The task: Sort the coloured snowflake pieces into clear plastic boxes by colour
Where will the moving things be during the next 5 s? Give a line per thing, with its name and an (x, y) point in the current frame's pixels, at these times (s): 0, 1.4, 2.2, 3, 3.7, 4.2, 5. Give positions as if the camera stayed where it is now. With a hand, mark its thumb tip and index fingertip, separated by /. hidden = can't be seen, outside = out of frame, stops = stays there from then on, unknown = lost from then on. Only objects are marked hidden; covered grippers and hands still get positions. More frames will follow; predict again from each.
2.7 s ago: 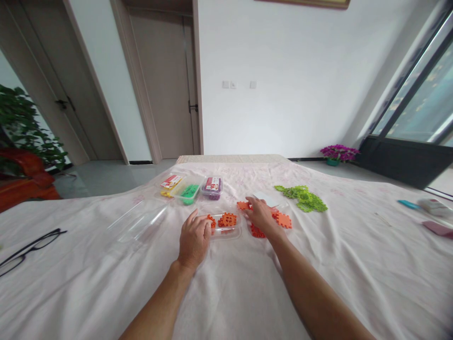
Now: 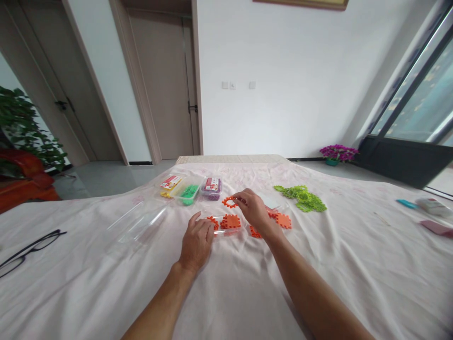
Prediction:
hollow orange snowflake piece: (230, 202) (217, 214) (219, 212) (211, 219) stops
right hand: (235, 199)/(232, 199) (230, 216)/(224, 217) (232, 214)/(221, 214) (232, 211)/(222, 209) (224, 216)/(222, 217) (223, 217)/(219, 219) (219, 217)/(218, 219)

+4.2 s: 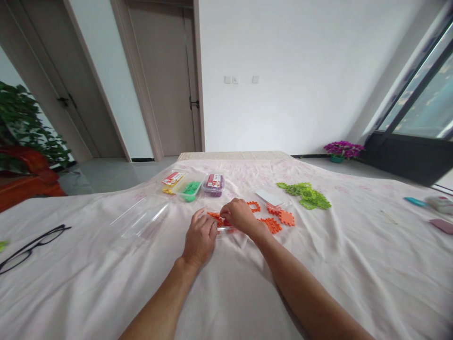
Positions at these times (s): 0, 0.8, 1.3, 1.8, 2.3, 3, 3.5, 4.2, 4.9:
solid orange snowflake piece: (287, 217) (287, 217) (287, 217) (287, 217) (287, 220) (226, 214) (217, 219) stops
hollow orange snowflake piece: hidden (264, 227) (264, 227) (264, 227) (264, 227) (264, 227) (262, 226) (261, 226) (235, 212)
left hand: (215, 222)/(221, 226) (215, 223)/(221, 226) (215, 224)/(221, 223) (214, 223)/(218, 221) (212, 222)/(216, 216) (204, 218)/(206, 208) (211, 221)/(215, 218) (206, 219)/(212, 216) (206, 219)/(212, 215)
right hand: (225, 214)/(222, 215) (222, 214)/(221, 216) (231, 213)/(227, 211) (277, 206)/(275, 202) (290, 222)/(287, 206) (233, 208)/(230, 207) (226, 211)/(218, 212) (264, 226)/(260, 220) (241, 206)/(238, 208)

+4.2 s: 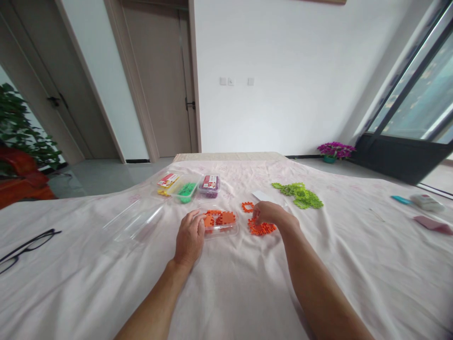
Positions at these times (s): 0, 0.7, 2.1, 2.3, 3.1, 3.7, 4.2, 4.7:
hollow orange snowflake piece: (256, 226) (230, 213) (226, 217) (226, 217) hidden hidden hidden hidden
hollow orange snowflake piece: (263, 228) (263, 228) (262, 225) (248, 200) (227, 216) (227, 216) (227, 216) hidden
solid orange snowflake piece: (269, 227) (269, 227) (269, 227) (269, 227) (268, 225) (267, 224) (253, 209) (206, 217)
left hand: (201, 220)/(207, 217) (201, 221)/(207, 216) (201, 220)/(207, 216) (201, 221)/(207, 217) (201, 221)/(207, 216) (201, 221)/(207, 217) (201, 221)/(207, 216) (202, 220)/(200, 207)
right hand: (259, 226)/(255, 220) (235, 206)/(233, 209) (264, 225)/(260, 219) (250, 196)/(250, 195) (233, 204)/(227, 201) (270, 230)/(264, 218) (255, 205)/(252, 206) (218, 211)/(215, 204)

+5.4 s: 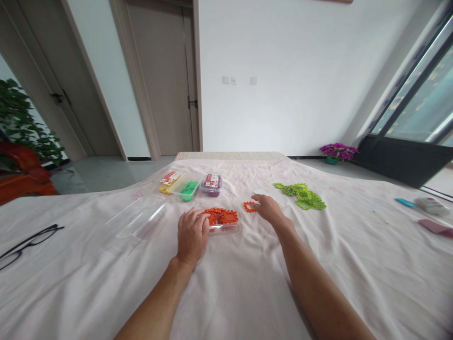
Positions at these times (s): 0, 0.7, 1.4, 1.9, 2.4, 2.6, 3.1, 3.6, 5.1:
clear lid with label: (274, 199) (274, 199) (274, 199) (274, 199) (266, 188) stops
hollow orange snowflake piece: (251, 206) (246, 196) (228, 213) (228, 213) hidden hidden hidden hidden hidden
orange snowflake piece: (271, 210) (271, 210) (271, 210) (271, 210) (269, 203) (268, 203) (247, 193) (220, 210) (215, 214)
right hand: (255, 205)/(252, 198) (242, 202)/(241, 195) (248, 206)/(245, 207) (279, 210)/(277, 210) (270, 209)/(270, 204) (267, 208)/(269, 206) (250, 195)/(247, 197) (229, 203)/(225, 198) (225, 211)/(220, 216)

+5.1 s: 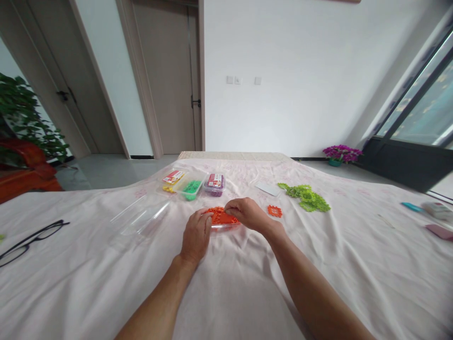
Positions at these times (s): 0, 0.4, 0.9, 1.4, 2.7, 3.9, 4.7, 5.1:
hollow orange snowflake piece: (275, 212) (275, 212) (275, 212) (275, 212) (245, 200) (233, 215) stops
left hand: (210, 219)/(215, 215) (210, 218)/(215, 214) (210, 218)/(215, 214) (210, 218)/(215, 214) (203, 215)/(206, 207) (203, 214)/(203, 204) stops
right hand: (229, 211)/(224, 216) (226, 211)/(222, 216) (229, 218)/(226, 225) (224, 220)/(221, 226) (243, 209)/(240, 197) (267, 201)/(271, 192) (275, 199)/(271, 200) (274, 195)/(272, 195)

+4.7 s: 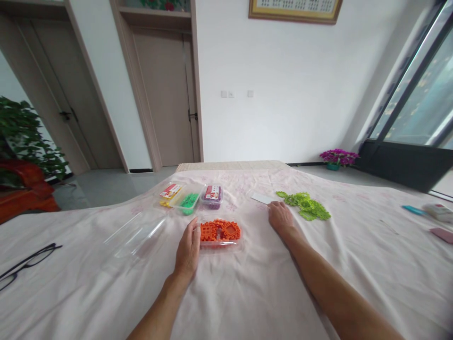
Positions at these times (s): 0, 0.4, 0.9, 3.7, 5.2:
clear plastic box for orange pieces: (220, 235) (220, 235) (220, 235) (252, 206) (237, 197)
clear lid with label: (264, 198) (262, 200) (228, 225) (253, 199) (237, 192)
left hand: (198, 228)/(199, 219) (198, 228)/(199, 219) (195, 228)/(198, 221) (196, 233)/(200, 238) (137, 248)/(139, 236)
right hand: (273, 209)/(270, 210) (272, 205)/(270, 206) (245, 204)/(242, 209) (266, 202)/(271, 209) (259, 237)/(256, 223)

